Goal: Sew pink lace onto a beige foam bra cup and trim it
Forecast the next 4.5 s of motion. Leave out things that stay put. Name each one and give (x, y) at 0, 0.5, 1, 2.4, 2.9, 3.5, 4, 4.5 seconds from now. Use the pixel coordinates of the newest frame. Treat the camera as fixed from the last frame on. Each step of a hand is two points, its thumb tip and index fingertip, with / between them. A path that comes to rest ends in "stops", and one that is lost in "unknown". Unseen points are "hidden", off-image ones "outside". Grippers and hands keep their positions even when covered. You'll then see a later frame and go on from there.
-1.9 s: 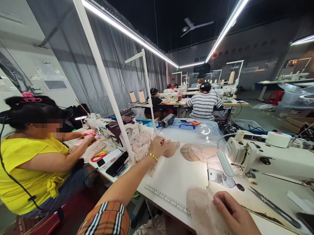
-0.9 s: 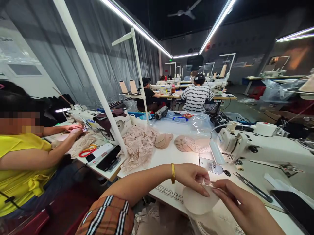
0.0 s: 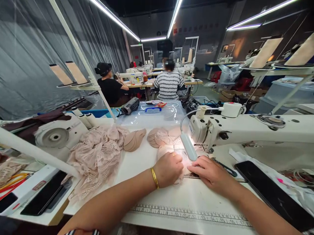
beige foam bra cup: (173, 161) (174, 160) (172, 160) (183, 155) (168, 176) (186, 216) (188, 210) (190, 188)
pink lace piece: (168, 158) (168, 157) (165, 156) (182, 155) (162, 174) (174, 208) (177, 201) (186, 183)
left hand: (181, 169)/(176, 171) (186, 170)/(181, 171) (187, 170)/(182, 171) (176, 158)/(181, 156) (154, 198)/(156, 193) (168, 192)/(174, 188) (176, 197)/(180, 188) (185, 213)/(190, 193)
right hand: (199, 169)/(188, 170) (202, 171)/(191, 173) (199, 169)/(190, 169) (196, 166)/(191, 165) (180, 178)/(181, 162) (191, 215)/(198, 182) (195, 213)/(200, 182) (202, 203)/(199, 175)

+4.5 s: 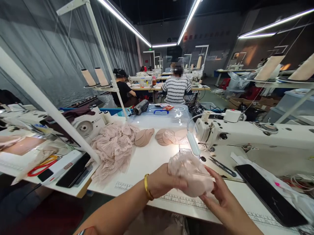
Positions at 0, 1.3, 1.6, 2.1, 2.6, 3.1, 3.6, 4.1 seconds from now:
beige foam bra cup: (192, 175) (194, 168) (193, 169) (194, 169) (193, 167) (192, 167) (191, 162) (191, 161)
left hand: (188, 186)/(193, 176) (184, 173)/(184, 173) (184, 172)/(182, 171) (184, 172)/(182, 171) (183, 172)/(181, 172) (184, 170)/(182, 170) (181, 163)/(180, 165) (180, 162)/(179, 164)
right hand: (202, 189)/(201, 168) (205, 162)/(194, 163) (203, 163)/(198, 162) (200, 165)/(200, 165) (200, 169)/(201, 174) (200, 172)/(198, 175) (200, 171)/(201, 174) (201, 169)/(198, 172)

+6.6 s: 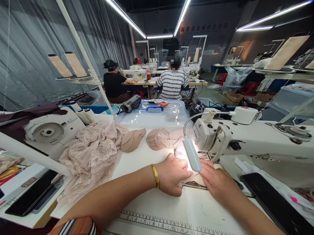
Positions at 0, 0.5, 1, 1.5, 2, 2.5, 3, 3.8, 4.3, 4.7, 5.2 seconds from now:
pink lace piece: (188, 170) (190, 172) (190, 171) (190, 172) (189, 173) (189, 173) (189, 169) (189, 168) (189, 168) (187, 166) (186, 162)
left hand: (177, 187)/(182, 179) (177, 176)/(181, 178) (176, 169)/(180, 173) (175, 172)/(175, 177) (176, 172)/(176, 176) (176, 172)/(178, 175) (178, 167)/(178, 171) (184, 167)/(184, 168) (184, 168)/(187, 168) (185, 182)/(184, 184) (183, 172)/(181, 175)
right hand: (207, 173)/(196, 173) (200, 178)/(192, 179) (204, 172)/(193, 163) (204, 176)/(193, 172) (203, 179)/(194, 179) (203, 179)/(195, 180) (204, 174)/(192, 170) (205, 169)/(198, 164) (205, 170)/(199, 164) (206, 179)/(200, 183) (201, 176)/(200, 182)

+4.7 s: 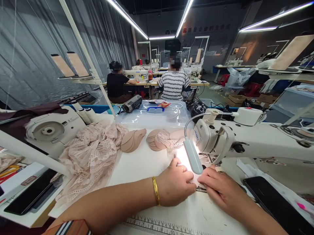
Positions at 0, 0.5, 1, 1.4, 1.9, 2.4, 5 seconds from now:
beige foam bra cup: (188, 166) (186, 161) (185, 153) (183, 145) (183, 145) (183, 145) hidden
pink lace piece: (188, 168) (186, 163) (185, 155) (183, 147) (183, 147) (183, 147) hidden
lace-covered bra cup: (169, 140) (169, 140) (169, 140) (163, 137) (163, 187) (160, 166) hidden
left hand: (185, 184)/(184, 186) (183, 174)/(181, 177) (179, 154)/(182, 156) (161, 129)/(163, 129) (170, 170)/(166, 166) (182, 180)/(183, 179) (46, 97)/(43, 97)
right hand: (207, 182)/(201, 186) (202, 178)/(201, 185) (200, 175)/(200, 181) (199, 175)/(201, 181) (200, 175)/(198, 177) (201, 179)/(198, 184) outside/(204, 224)

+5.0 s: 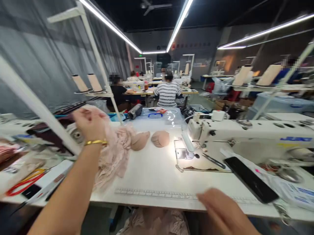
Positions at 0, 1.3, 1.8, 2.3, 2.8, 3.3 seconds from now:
pink lace piece: (101, 127) (159, 170) (160, 178) (159, 178) (160, 180) (167, 177)
black thread snips: (214, 161) (196, 178) (174, 181) (179, 180) (173, 181) (195, 170)
left hand: (98, 108)/(94, 108) (155, 162)/(159, 147) (154, 179)/(157, 162) (154, 180)/(157, 163) (157, 181)/(160, 165) (145, 176)/(152, 162)
right hand: (210, 192)/(200, 184) (194, 180)/(196, 182) (171, 182)/(175, 187) (175, 178)/(180, 184) (172, 180)/(174, 185) unknown

